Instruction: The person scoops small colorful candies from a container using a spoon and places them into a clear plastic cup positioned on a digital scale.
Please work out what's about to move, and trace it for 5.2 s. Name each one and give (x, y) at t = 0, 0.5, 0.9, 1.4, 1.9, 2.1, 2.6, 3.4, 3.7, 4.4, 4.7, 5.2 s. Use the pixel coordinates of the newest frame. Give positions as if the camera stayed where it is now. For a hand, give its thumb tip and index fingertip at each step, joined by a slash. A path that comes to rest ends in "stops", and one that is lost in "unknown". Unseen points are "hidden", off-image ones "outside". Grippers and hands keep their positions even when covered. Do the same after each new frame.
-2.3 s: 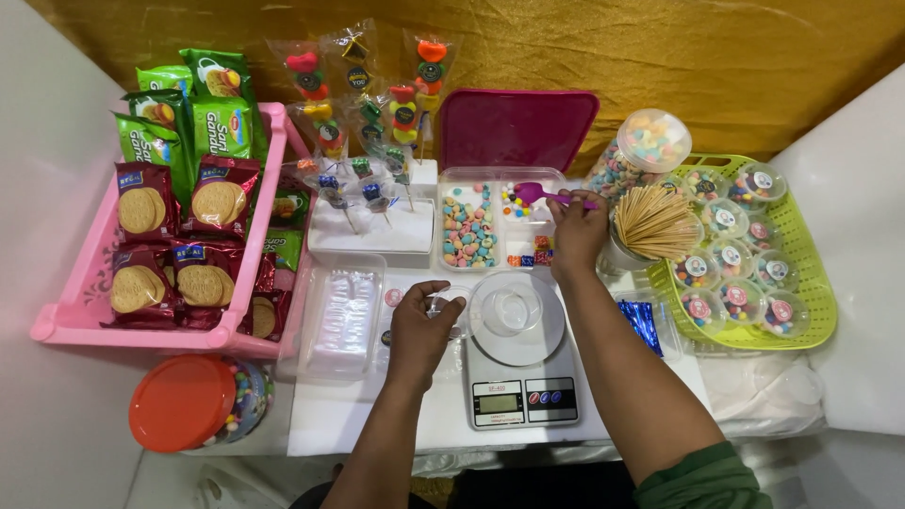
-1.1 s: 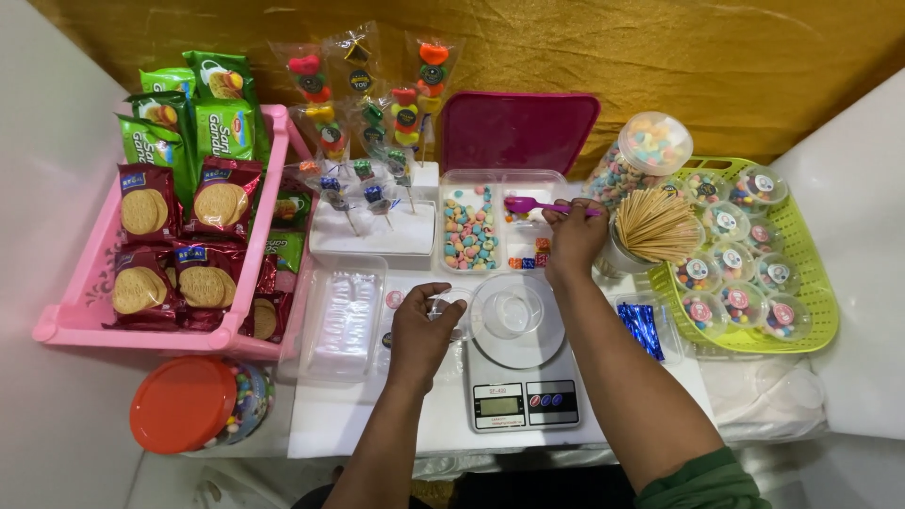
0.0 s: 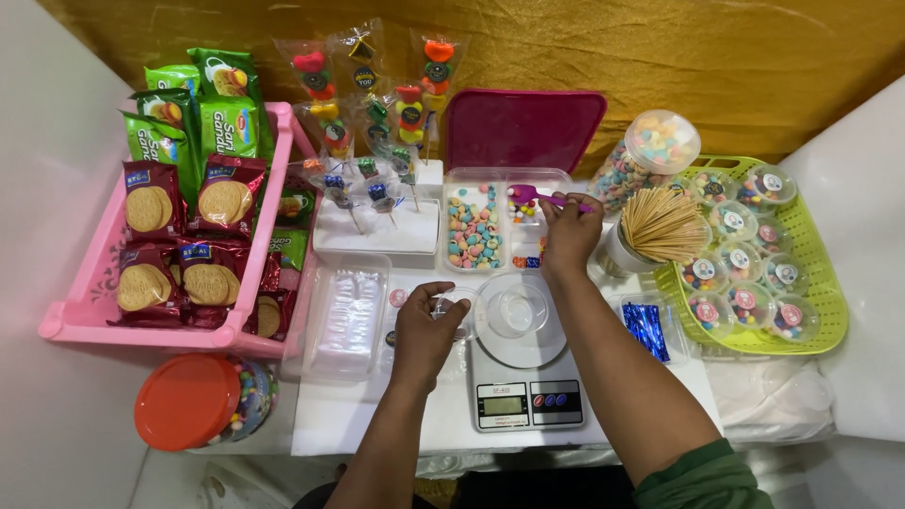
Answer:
purple plastic spoon: (542, 198) (546, 195) (536, 205) (566, 299) (559, 314) (570, 304) (577, 211) (565, 200) (559, 211) (560, 188) (565, 205) (551, 195)
right hand: (573, 200)/(574, 195) (581, 205)/(583, 201) (584, 217)/(584, 213) (623, 300)/(618, 292) (591, 328)/(585, 319) (617, 311)/(616, 304) (593, 216)/(582, 210) (575, 197)/(569, 191) (566, 185)/(560, 179) (579, 187)/(579, 179) (577, 205)/(577, 200) (580, 194)/(581, 188)

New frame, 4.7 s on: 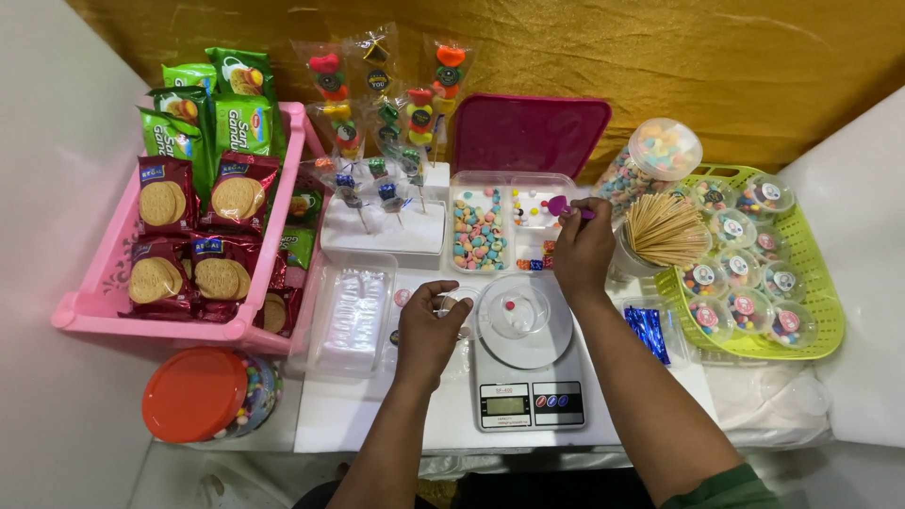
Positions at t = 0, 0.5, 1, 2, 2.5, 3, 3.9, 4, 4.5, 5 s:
purple plastic spoon: (567, 209) (554, 200) (554, 204) (552, 205) (550, 204) (550, 200) (565, 302) (561, 306) (552, 314) (580, 235)
right hand: (579, 210)/(579, 205) (582, 199)/(582, 194) (586, 205)/(588, 202) (583, 209)/(588, 205) (582, 210)/(586, 206) (585, 208)/(589, 205) (602, 302)/(605, 295) (592, 310)/(591, 304) (575, 323)/(569, 320) (612, 244)/(606, 234)

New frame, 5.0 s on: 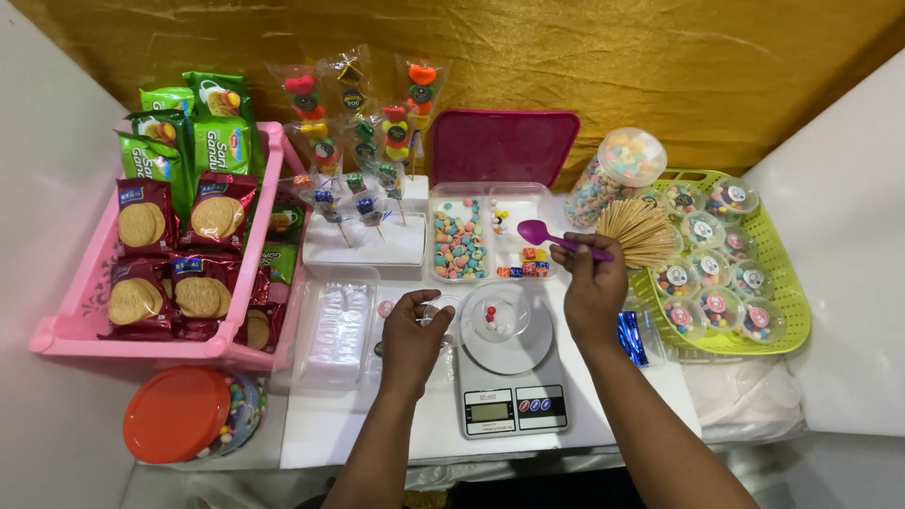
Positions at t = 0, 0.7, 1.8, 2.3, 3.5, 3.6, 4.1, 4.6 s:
purple plastic spoon: (554, 240) (529, 206) (528, 209) (530, 208) (527, 206) (524, 203) (549, 263) (545, 309)
right hand: (585, 248)/(579, 239) (552, 206)/(548, 200) (557, 209)/(555, 203) (559, 209)/(557, 203) (559, 213)/(558, 210) (558, 210)/(556, 208) (596, 265)/(593, 261) (584, 307)/(581, 302)

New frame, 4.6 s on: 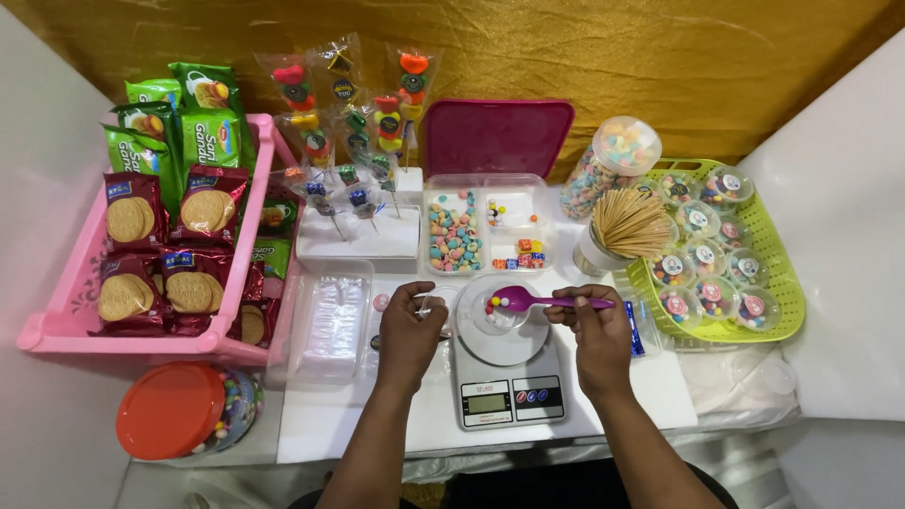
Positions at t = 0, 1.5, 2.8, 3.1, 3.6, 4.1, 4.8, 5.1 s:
purple plastic spoon: (542, 301) (539, 304) (529, 210) (525, 208) (528, 205) (523, 229) (548, 292) (540, 297)
right hand: (581, 299)/(577, 293) (569, 306)/(558, 303) (556, 211)/(551, 203) (555, 207)/(549, 200) (556, 212)/(554, 205) (569, 235)/(562, 229) (592, 292)/(584, 285) (576, 299)/(562, 296)

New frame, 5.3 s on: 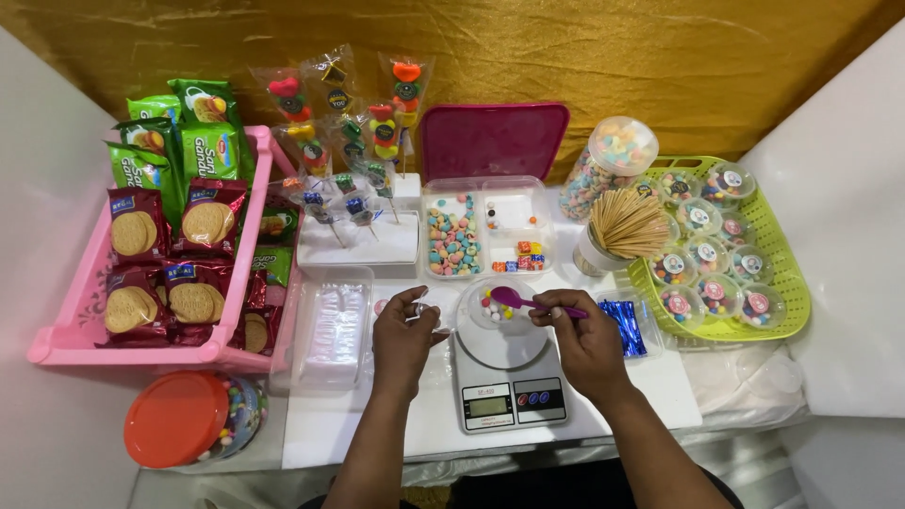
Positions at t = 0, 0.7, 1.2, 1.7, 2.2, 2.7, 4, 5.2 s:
purple plastic spoon: (530, 304) (530, 205) (529, 211) (533, 198) (528, 206) (532, 202) (526, 203) (532, 264)
right hand: (559, 307)/(545, 307) (540, 214)/(532, 210) (537, 201)/(528, 199) (543, 189)/(538, 184) (545, 189)/(544, 182) (553, 200)/(553, 195) (555, 207)/(561, 203) (578, 259)/(579, 255)

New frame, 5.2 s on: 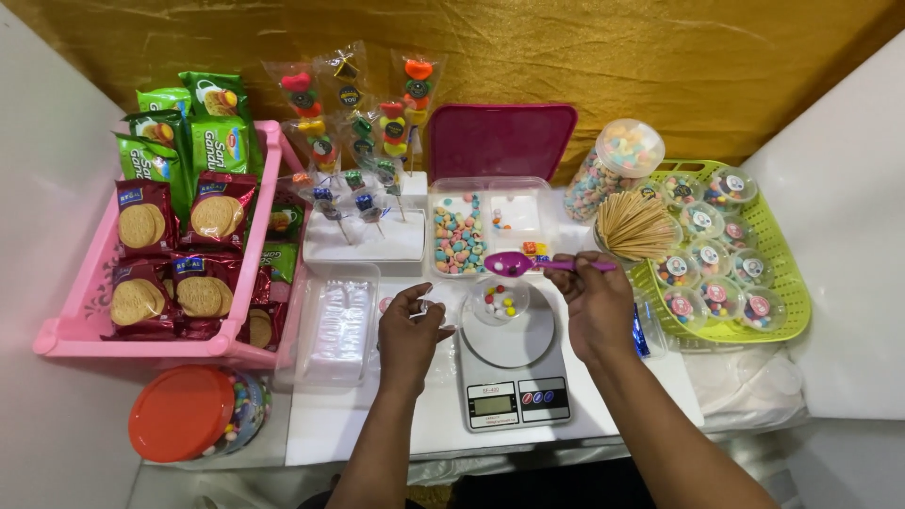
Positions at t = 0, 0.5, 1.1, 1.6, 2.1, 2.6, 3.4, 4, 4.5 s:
purple plastic spoon: (537, 264) (549, 293) (536, 299) (549, 221) (526, 203) (524, 209) (526, 204) (524, 201) (531, 250)
right hand: (583, 261)/(584, 257) (587, 292)/(590, 285) (561, 305)/(559, 301) (572, 229)/(563, 220) (543, 205)/(530, 198) (549, 211)/(539, 203) (555, 211)/(553, 202) (559, 207)/(555, 203) (577, 250)/(570, 244)

